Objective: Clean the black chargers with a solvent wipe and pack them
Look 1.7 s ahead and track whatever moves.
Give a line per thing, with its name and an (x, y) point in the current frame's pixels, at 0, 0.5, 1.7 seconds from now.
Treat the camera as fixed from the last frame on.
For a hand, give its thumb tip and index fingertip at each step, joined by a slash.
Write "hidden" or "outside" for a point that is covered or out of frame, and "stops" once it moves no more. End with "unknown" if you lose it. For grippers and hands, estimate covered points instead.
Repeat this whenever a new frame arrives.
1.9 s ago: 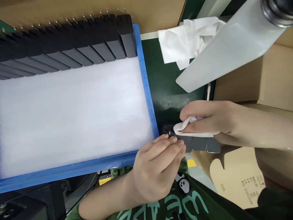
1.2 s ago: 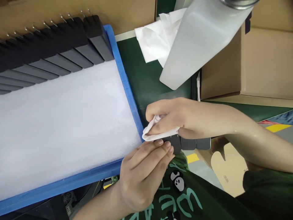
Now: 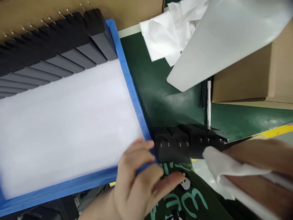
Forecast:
black charger: (164, 147) (165, 157) (167, 158)
left hand: (176, 168)/(166, 162) (158, 159)/(159, 143) (157, 160)/(163, 145)

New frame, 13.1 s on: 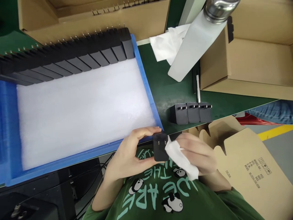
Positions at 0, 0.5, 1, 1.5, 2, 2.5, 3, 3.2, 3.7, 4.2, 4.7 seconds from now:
white wiping cloth: (181, 158) (194, 154) (207, 151) (217, 148) (206, 136) (183, 138) (243, 114) (210, 100) (208, 98) stops
black charger: (161, 147) (167, 126) (170, 114) (169, 114) (171, 117) (170, 119) (171, 113) (171, 113) (170, 117) (166, 131) (168, 120)
black charger: (181, 114) (181, 114) (181, 114) (181, 114) (183, 114) (182, 112) (184, 112) (184, 112) (183, 114) (183, 128) (183, 118)
black charger: (205, 112) (205, 112) (205, 112) (205, 112) (205, 112) (205, 112) (205, 112) (205, 112) (205, 112) (204, 116) (203, 118)
left hand: (160, 160)/(154, 134) (165, 138)/(161, 116) (168, 123)/(171, 104) (171, 123)/(169, 97) (181, 124)/(181, 100) (174, 121)/(180, 104) (175, 123)/(173, 95) (174, 123)/(175, 95) (185, 126)/(182, 104) (183, 138)/(184, 114) (184, 129)/(183, 104)

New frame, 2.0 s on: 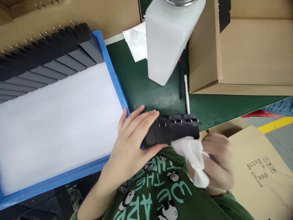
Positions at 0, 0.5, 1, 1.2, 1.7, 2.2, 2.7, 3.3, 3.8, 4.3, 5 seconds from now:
white wiping cloth: (192, 156) (166, 158) (240, 127) (201, 106) (199, 104) stops
black charger: (149, 136) (149, 138) (148, 133) (148, 133) (147, 137) (134, 165) (138, 147) (113, 173) (96, 209) (123, 197) (98, 191)
black charger: (163, 131) (162, 129) (163, 130) (163, 130) (162, 133) (155, 160) (157, 143) (137, 163) (128, 202) (99, 178) (75, 168)
black charger: (177, 127) (177, 127) (177, 127) (177, 127) (177, 127) (174, 134) stops
black charger: (191, 126) (191, 126) (191, 126) (191, 126) (191, 128) (190, 133) stops
left hand: (163, 142)/(159, 116) (155, 138)/(159, 120) (155, 141)/(147, 112) (154, 142)/(149, 111) (167, 145)/(160, 122) (158, 169)/(153, 145) (162, 155)/(155, 127) (140, 192)/(121, 140) outside/(112, 160) (54, 213)/(120, 146) (55, 167)/(96, 144)
right hand: (190, 153)/(189, 162) (175, 160)/(169, 162) (193, 147)/(191, 142) (197, 132)/(198, 115) (179, 145)/(187, 115) (173, 144)/(181, 117) (164, 174)/(176, 126) (178, 159)/(200, 134) (161, 193)/(179, 151) unknown

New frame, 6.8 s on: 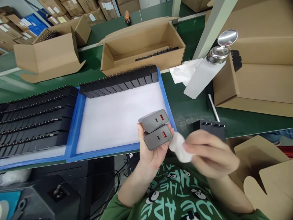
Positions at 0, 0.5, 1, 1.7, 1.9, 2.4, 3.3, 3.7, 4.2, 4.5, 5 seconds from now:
white wiping cloth: (180, 147) (173, 141) (182, 137) (194, 131) (177, 145) (194, 125) (183, 110) stops
black charger: (158, 137) (160, 140) (162, 143) (155, 140) (157, 141) (153, 141) (156, 138) (161, 141) (158, 143) stops
black charger: (154, 120) (156, 123) (158, 125) (150, 122) (151, 124) (147, 124) (151, 122) (154, 124) (151, 125) stops
black charger: (204, 126) (204, 126) (204, 126) (204, 126) (204, 126) (204, 126) (204, 126) (206, 129) (244, 133) (266, 142) (258, 142)
black charger: (218, 130) (218, 130) (218, 130) (218, 130) (218, 130) (218, 130) (218, 130) (218, 131) (222, 136) (235, 144) (230, 144)
left hand: (139, 124)/(158, 117) (141, 126)/(159, 119) (139, 123)/(160, 121) (131, 124)/(150, 116) (133, 123)/(154, 119) (130, 122)/(149, 118) (137, 120)/(152, 114) (139, 123)/(153, 117) (140, 126)/(149, 117) (142, 125)/(149, 117) (144, 124)/(150, 118)
right hand: (185, 147)/(181, 143) (176, 145)/(172, 144) unknown

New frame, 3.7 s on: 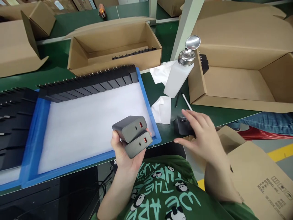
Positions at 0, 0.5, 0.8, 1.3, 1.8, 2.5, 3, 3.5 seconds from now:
black charger: (138, 145) (135, 147) (134, 148) (133, 148) (135, 146) (183, 173) (164, 162) (149, 154)
black charger: (130, 128) (126, 130) (126, 131) (126, 131) (127, 130) (194, 161) (169, 148) (151, 139)
black charger: (182, 126) (211, 129) (231, 134) (227, 134) (218, 127) (222, 113) (212, 73) (207, 73)
black charger: (192, 127) (195, 132) (205, 137) (201, 138) (195, 132) (196, 122) (208, 84) (204, 83)
left hand: (111, 130)/(130, 120) (110, 133)/(126, 120) (112, 132)/(126, 121) (116, 130)/(127, 121) (117, 128)/(130, 120) (183, 157)/(180, 140) unknown
right hand: (176, 137)/(184, 113) (217, 123)/(199, 114) (235, 127)/(211, 118) (228, 126)/(209, 119) (225, 123)/(207, 118) (235, 103)/(210, 99) (202, 83)/(201, 78) (200, 83)/(200, 73)

